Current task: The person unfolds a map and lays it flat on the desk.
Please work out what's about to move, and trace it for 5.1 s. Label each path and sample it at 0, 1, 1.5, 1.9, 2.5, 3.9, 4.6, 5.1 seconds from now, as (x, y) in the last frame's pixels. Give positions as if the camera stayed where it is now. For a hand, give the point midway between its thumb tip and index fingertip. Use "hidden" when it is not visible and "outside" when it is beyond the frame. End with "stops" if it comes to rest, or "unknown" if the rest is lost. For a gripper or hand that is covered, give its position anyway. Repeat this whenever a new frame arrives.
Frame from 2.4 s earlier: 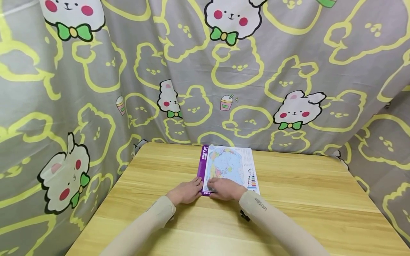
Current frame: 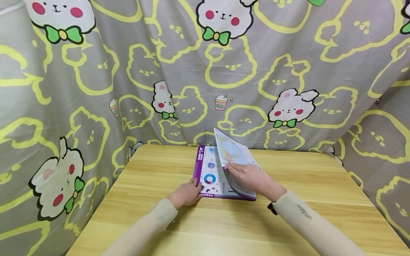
purple-edged folding world map: (227, 168) (232, 168) (232, 168) (234, 168) (236, 168) (243, 168) (247, 170) (247, 171)
left hand: (202, 191) (197, 191) (194, 192) (190, 192) (184, 191) (173, 188) (171, 188) (168, 188)
right hand: (232, 171) (254, 167) (266, 169) (275, 169) (286, 170) (292, 186) (292, 193) (287, 195)

